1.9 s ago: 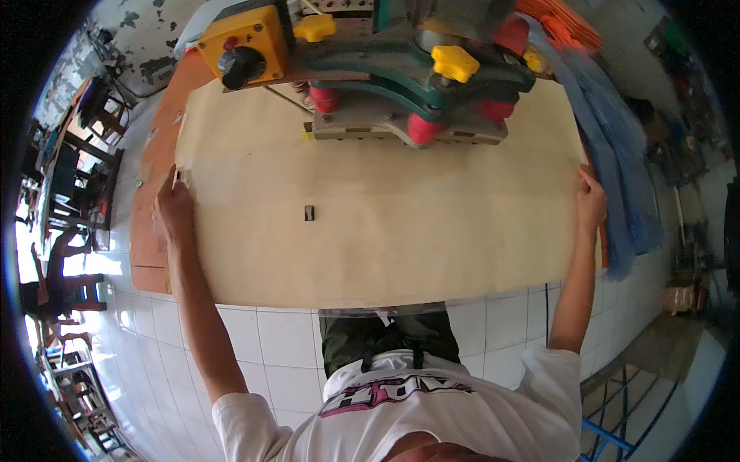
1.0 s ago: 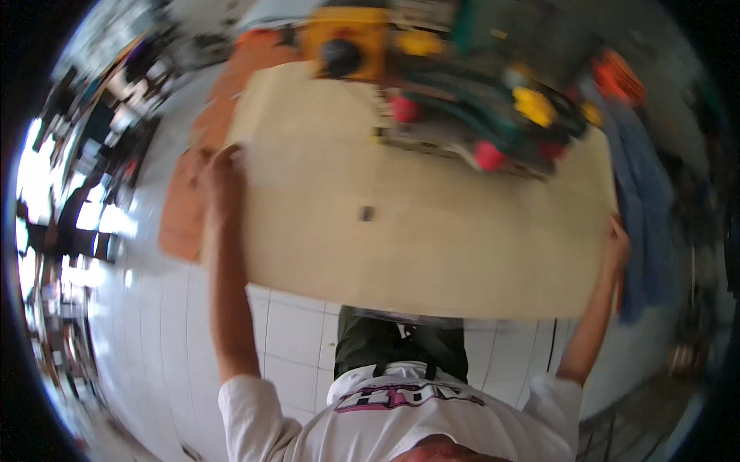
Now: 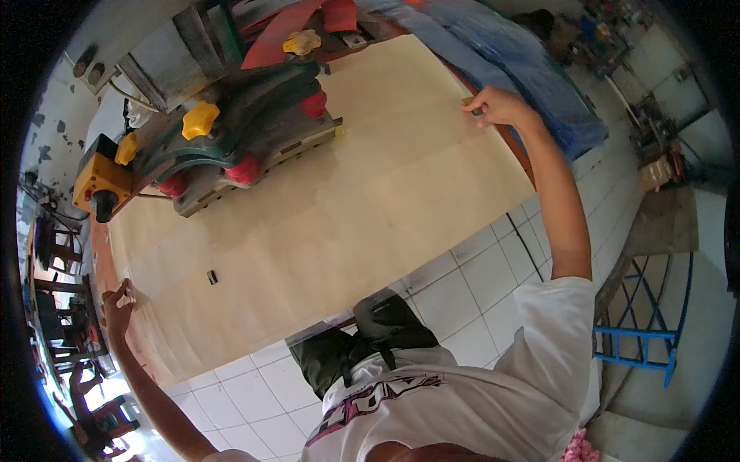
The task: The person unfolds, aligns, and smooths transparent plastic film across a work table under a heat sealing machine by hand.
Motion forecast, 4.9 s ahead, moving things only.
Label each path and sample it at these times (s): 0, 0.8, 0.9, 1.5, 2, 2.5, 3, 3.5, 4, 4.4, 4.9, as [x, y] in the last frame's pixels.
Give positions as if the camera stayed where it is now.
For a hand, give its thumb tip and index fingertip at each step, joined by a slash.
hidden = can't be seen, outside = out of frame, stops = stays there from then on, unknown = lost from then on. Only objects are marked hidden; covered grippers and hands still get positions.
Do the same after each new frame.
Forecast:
transparent plastic film: [306, 243] [296, 232] stops
left hand: [129, 309]/[123, 283] [137, 311]/[128, 282] [134, 311]/[125, 284] [135, 341]/[125, 334] [134, 343]/[126, 338] [133, 346]/[126, 341] [134, 345]/[128, 340] [135, 346]/[128, 342] [142, 336]/[139, 336] stops
right hand: [482, 128]/[464, 109] [482, 126]/[464, 110] [482, 125]/[464, 108] [502, 166]/[504, 151] [497, 169]/[500, 157] [499, 166]/[507, 166] [499, 167]/[504, 167] [495, 167]/[502, 168] [496, 169]/[501, 171] [497, 168]/[502, 170] [481, 140]/[493, 126]

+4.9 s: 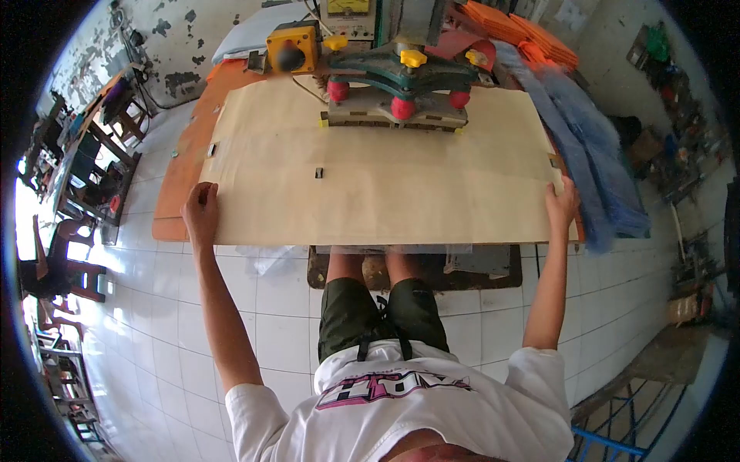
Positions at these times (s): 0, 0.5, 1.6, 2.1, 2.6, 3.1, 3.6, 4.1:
transparent plastic film: [391, 187] [391, 185] [392, 194] [388, 188] [392, 204] [392, 195] [383, 195] [371, 187]
right hand: [552, 182]/[563, 176] [537, 172]/[556, 173] [525, 213]/[527, 208] [572, 262]/[578, 256] [580, 177]/[595, 179] [476, 149]/[479, 127] [477, 157]/[478, 150] [506, 152]/[504, 147]

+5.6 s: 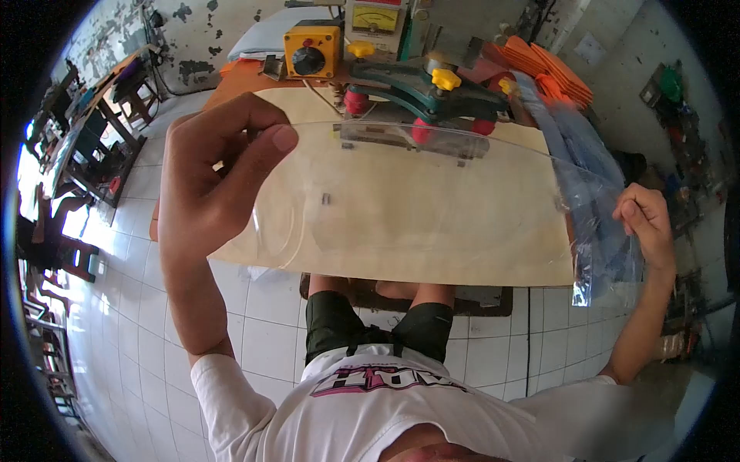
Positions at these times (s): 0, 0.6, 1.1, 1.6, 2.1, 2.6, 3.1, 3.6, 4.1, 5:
transparent plastic film: [434, 208] [447, 231] [452, 332] [425, 274] [416, 276] [415, 278] [421, 276] [419, 277] [423, 280] [406, 283]
left hand: [285, 129]/[276, 139] [301, 160]/[290, 157] [321, 366]/[324, 313] [403, 239]/[395, 232] [408, 254]/[400, 239] [408, 248]/[400, 227] [409, 248]/[400, 210] [412, 248]/[406, 217] [397, 251]/[389, 221] [400, 252]/[399, 209]
right hand: [626, 201]/[621, 219] [622, 245]/[617, 248] [611, 352]/[609, 341] [545, 272]/[549, 236] [433, 257]/[433, 252] [443, 241]/[437, 242] [431, 242]/[429, 247] [432, 233]/[437, 240] [512, 218]/[506, 234] [419, 243]/[418, 252]

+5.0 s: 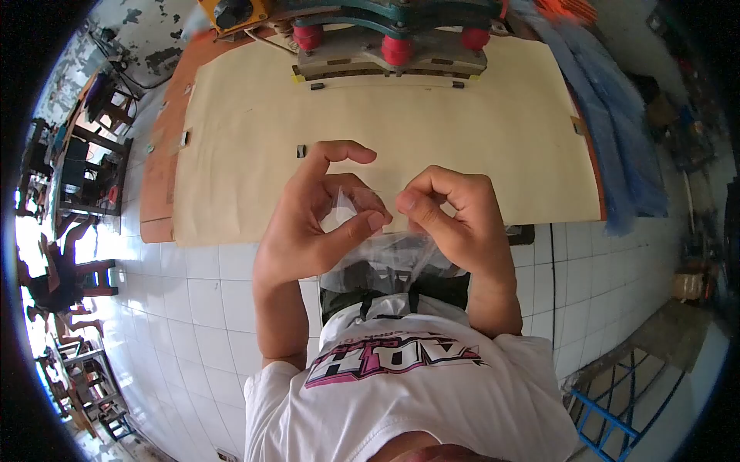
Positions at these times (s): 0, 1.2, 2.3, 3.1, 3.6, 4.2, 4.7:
transparent plastic film: [391, 252] [384, 258] [375, 263] [374, 264] [365, 260] stops
left hand: [378, 211]/[367, 155] [386, 226]/[373, 145] [379, 237]/[366, 154] [373, 234]/[367, 235] [351, 224]/[347, 226] [335, 220]/[330, 221] [331, 214]/[328, 215]
right hand: [402, 196]/[403, 206] [384, 197]/[390, 202] [373, 205]/[381, 207] [384, 202]/[389, 207] [386, 199]/[387, 202] [402, 195]/[399, 202] [413, 205]/[413, 212]

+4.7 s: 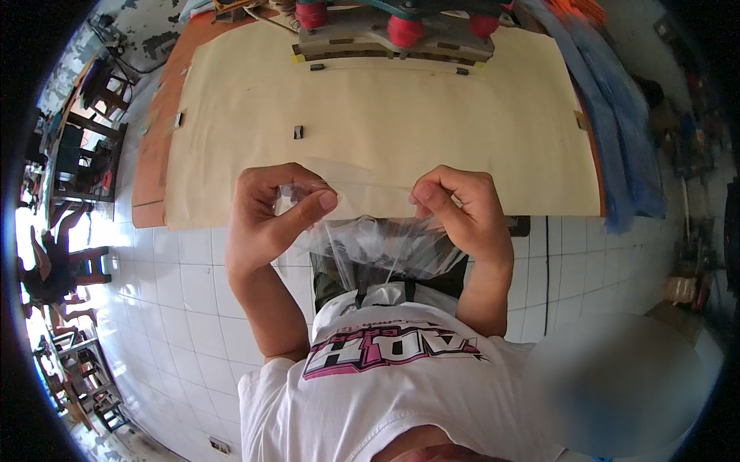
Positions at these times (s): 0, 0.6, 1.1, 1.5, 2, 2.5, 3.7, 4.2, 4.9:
transparent plastic film: [370, 243] [369, 238] [359, 228] [355, 225] [360, 248] [353, 257] [366, 259] [367, 262] [376, 254]
left hand: [330, 196]/[327, 197] [334, 196]/[328, 194] [317, 190]/[313, 184] [287, 180]/[278, 180] [290, 201]/[284, 208] [293, 211]/[284, 217] [324, 226]/[323, 200] [315, 215]/[313, 212] [288, 208]/[282, 208]
right hand: [417, 189]/[416, 197] [389, 196]/[394, 188] [384, 189]/[390, 192] [403, 184]/[405, 191] [425, 180]/[426, 199] [428, 186]/[430, 212] [358, 208]/[368, 214] [378, 212]/[384, 220] [444, 205]/[445, 209]

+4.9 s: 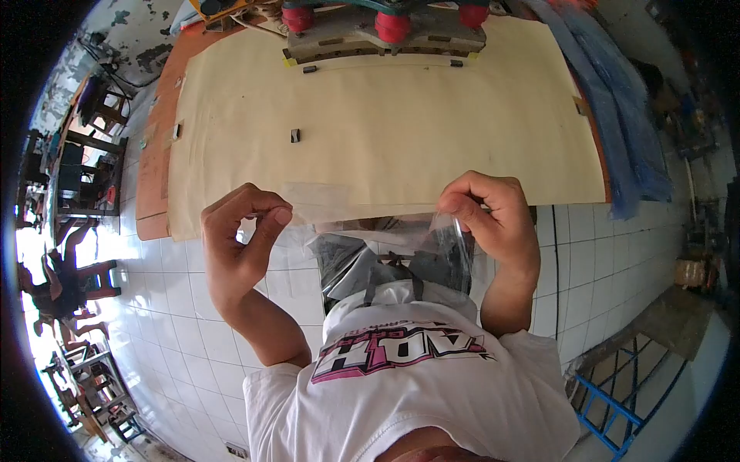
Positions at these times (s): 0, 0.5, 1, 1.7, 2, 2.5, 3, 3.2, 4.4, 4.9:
transparent plastic film: [376, 254] [379, 258] [386, 255] [377, 229] [408, 222] [418, 210] [427, 233] [431, 245] [427, 225] [429, 215]
left hand: [285, 213]/[279, 213] [302, 209]/[302, 201] [369, 209]/[368, 203] [337, 180]/[333, 181] [366, 184]/[363, 187] [367, 182]/[363, 187] [402, 207]/[400, 210] [403, 211]/[402, 212] [382, 194]/[381, 198] [381, 186]/[378, 192]
right hand: [442, 200]/[444, 205] [439, 207]/[444, 206] [427, 184]/[426, 199] [527, 212]/[521, 188] [592, 191]/[571, 163] [494, 226]/[479, 194] [429, 216]/[446, 171] [424, 222]/[431, 194] [573, 237]/[569, 230] [599, 288]/[567, 252]

